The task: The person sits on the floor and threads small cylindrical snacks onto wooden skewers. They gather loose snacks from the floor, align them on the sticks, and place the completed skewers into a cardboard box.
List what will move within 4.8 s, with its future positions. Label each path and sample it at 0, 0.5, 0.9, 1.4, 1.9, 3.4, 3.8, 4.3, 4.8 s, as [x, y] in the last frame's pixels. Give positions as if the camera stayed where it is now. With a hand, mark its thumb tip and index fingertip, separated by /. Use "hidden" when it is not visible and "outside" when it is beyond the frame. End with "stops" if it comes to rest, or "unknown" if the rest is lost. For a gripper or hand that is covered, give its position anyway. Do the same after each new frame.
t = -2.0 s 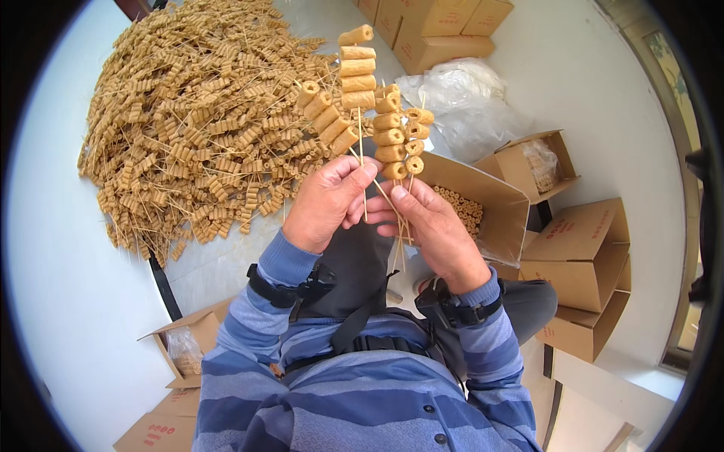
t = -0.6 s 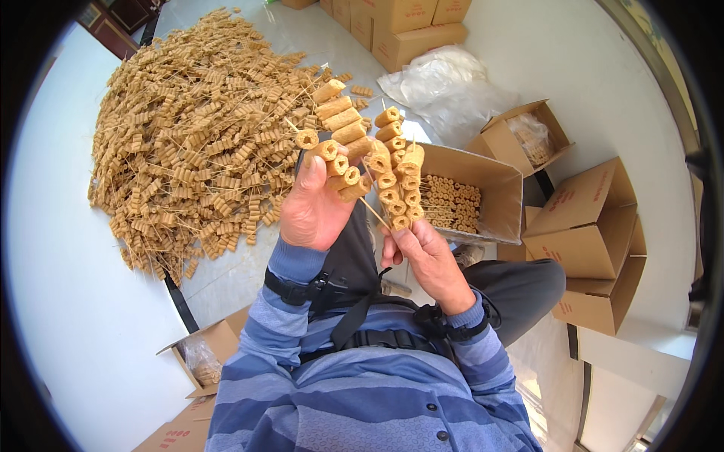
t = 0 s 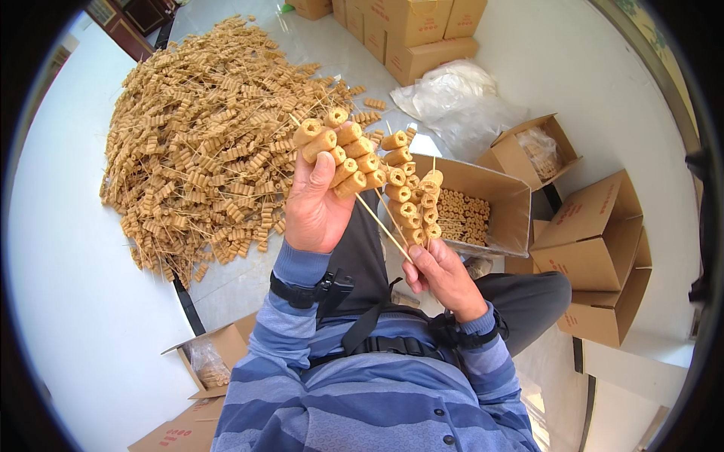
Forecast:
bunch of snack skewers: [342, 155] [339, 162] [338, 166] [339, 170] [378, 201] [355, 198] [345, 197] [372, 214] [247, 193]
single snack skewer: [431, 206] [428, 214] [429, 213] [430, 214] [437, 200] [403, 222] [417, 209] [422, 202] [454, 189]
left hand: [322, 157]/[331, 126] [310, 155]/[330, 129] [304, 156]/[326, 122] [298, 154]/[336, 136] [339, 182]/[377, 168] [313, 179]/[352, 162] [302, 179]/[345, 163] [333, 197]/[373, 178] [202, 194]/[234, 161]
right hand: [412, 247]/[404, 258] [413, 256]/[401, 266] [415, 258]/[405, 269] [415, 253]/[399, 261] [424, 236]/[404, 247] [407, 258]/[391, 271] [422, 244]/[412, 249] [421, 235]/[410, 243] [456, 218]/[436, 230]

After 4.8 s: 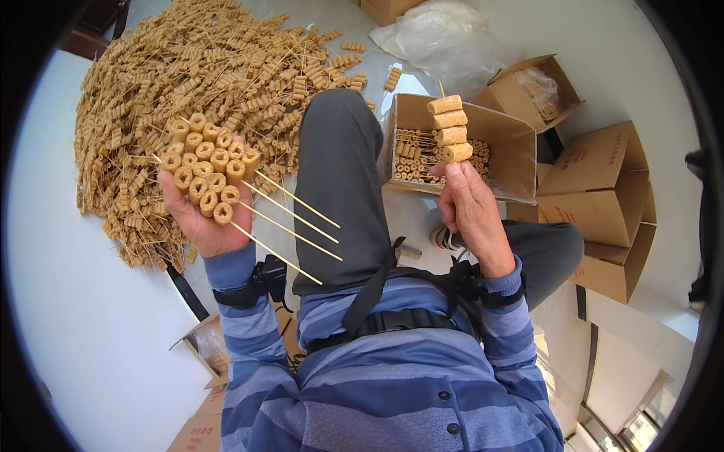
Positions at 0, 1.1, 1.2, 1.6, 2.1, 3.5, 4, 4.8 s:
bunch of snack skewers: [207, 166] [329, 235] [328, 235] [300, 215] [273, 257] [353, 267] [334, 252] [350, 263]
single snack skewer: [451, 130] [327, 135] [329, 135] [331, 133] [357, 199] [403, 232] [412, 226] [404, 234]
small cylindrical snack piece: hidden hidden hidden hidden [290, 203] [363, 220] [370, 207] [374, 210]
left hand: [156, 181]/[189, 134] [335, 244]/[319, 224] [333, 244]/[320, 223] [307, 221]/[296, 200] [276, 304]/[295, 211] [340, 287]/[373, 236] [341, 298]/[355, 219] [345, 318]/[375, 222]
right hand: [456, 164]/[433, 178] [335, 153]/[340, 177] [336, 153]/[340, 178] [338, 154]/[342, 180] [380, 213]/[380, 237] [440, 248]/[448, 257] [447, 242]/[444, 273] [433, 258]/[426, 285]

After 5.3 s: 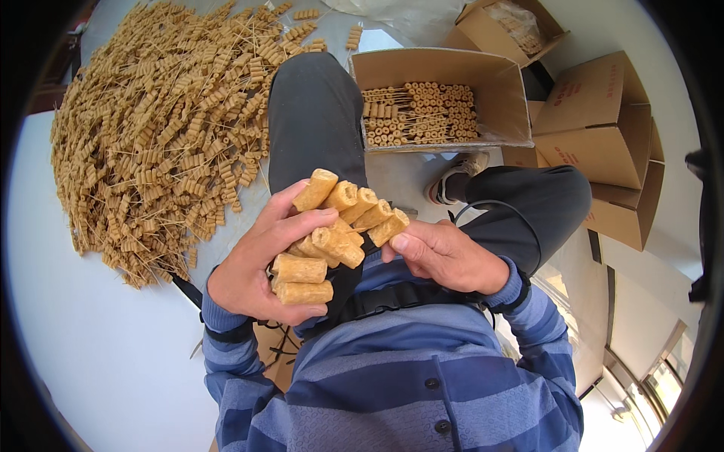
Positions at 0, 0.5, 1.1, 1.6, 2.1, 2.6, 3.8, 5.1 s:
bunch of snack skewers: [316, 258] [265, 243] [297, 175] [295, 160] [283, 124] [310, 90] [528, 29] [445, 81]
single snack skewer: [356, 206] [372, 167] [369, 124] [351, 121] hidden hidden hidden hidden
small cylindrical snack piece: [316, 190] [344, 136] [334, 77] [308, 73] hidden hidden hidden hidden
left hand: [321, 314]/[332, 216] [241, 313]/[275, 138] [209, 204]/[294, 100] [209, 211]/[319, 94] [255, 200]/[297, 81] [302, 159]/[314, 49] [391, 103]/[388, 95] [396, 132]/[384, 122]
right hand: [396, 238]/[390, 258] [404, 213]/[387, 238] [393, 182]/[371, 198] [377, 178]/[359, 163] [298, 255]/[366, 52] [319, 189]/[368, 33] [527, 75]/outside [460, 109]/[458, 55]

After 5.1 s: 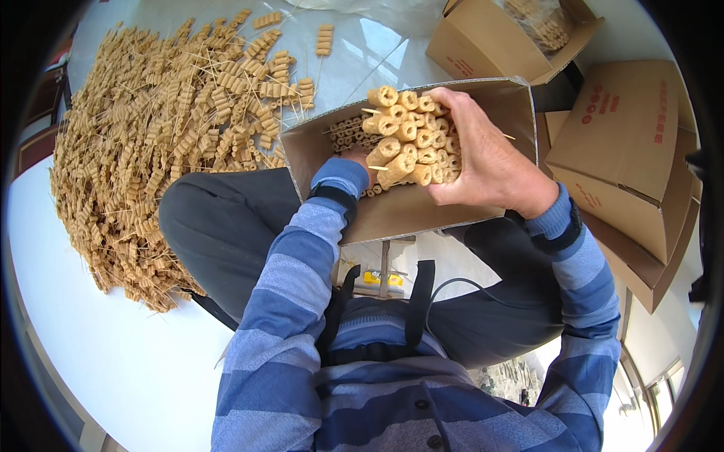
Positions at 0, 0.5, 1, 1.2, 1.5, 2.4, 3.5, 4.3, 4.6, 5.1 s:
bunch of snack skewers: [413, 138] [360, 147] [355, 155] [355, 155] [360, 152] [360, 157] [348, 162] stops
open plastic-lined cardboard box of skewers: [413, 162] [406, 162] [409, 169] [408, 170] [409, 171] [409, 175] [406, 182] stops
left hand: [372, 178]/[361, 158] [379, 179]/[362, 164] [381, 181]/[366, 166] [383, 176]/[370, 161] [379, 184]/[368, 169] [377, 193]/[375, 183] [381, 202]/[373, 188] [381, 200]/[370, 180] stops
right hand: [436, 177]/[433, 90] [385, 175]/[367, 111] [381, 181]/[360, 122] [379, 182]/[361, 123] [387, 171]/[368, 120] [387, 173]/[368, 126] [374, 173]/[352, 135] [371, 168]/[351, 136] [367, 164]/[350, 140] [369, 164]/[351, 145]

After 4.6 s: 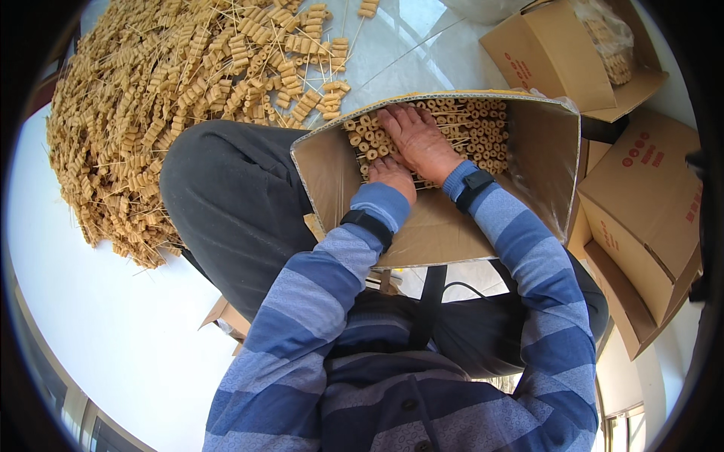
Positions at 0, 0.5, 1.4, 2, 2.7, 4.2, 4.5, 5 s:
bunch of snack skewers: [371, 137] [369, 139] [375, 142] [375, 142] [387, 143] [385, 141] [388, 141] [397, 145]
left hand: [402, 181]/[391, 158] [398, 184]/[391, 164] [350, 130]/[338, 118] [355, 133]/[345, 118] [349, 128]/[338, 118] [352, 125]/[346, 121] [364, 145]/[352, 130] [381, 161]/[379, 125]
right hand: [396, 145]/[382, 116] [396, 144]/[380, 120] [383, 139]/[379, 118] [387, 133]/[379, 121] [430, 132]/[418, 115] [408, 126]/[407, 117] [409, 128]/[407, 117] [414, 125]/[411, 118]

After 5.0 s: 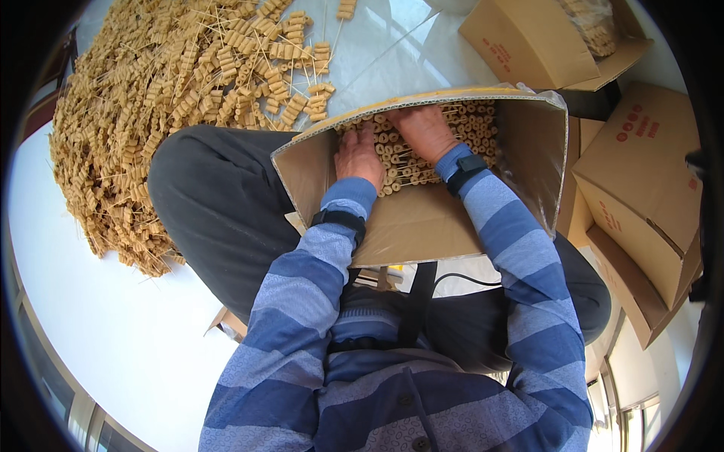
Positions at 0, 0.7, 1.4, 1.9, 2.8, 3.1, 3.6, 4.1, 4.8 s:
bunch of snack skewers: [382, 141] [375, 134] [356, 135] stops
left hand: [369, 158]/[365, 122] [369, 158]/[365, 127] [366, 145]/[362, 123] [304, 146]/[290, 132] [302, 144]/[290, 134] [303, 144]/[289, 132] [303, 142]/[290, 129] [303, 141]/[289, 128] [299, 121]/[288, 107]
right hand: [397, 119]/[394, 112] [390, 115]/[388, 109] [427, 120]/[424, 113] [394, 145]/[389, 123] [350, 134]/[391, 109] [381, 129]/[405, 118] [370, 132]/[388, 124] [388, 137]/[405, 133] [398, 173]/[407, 174]

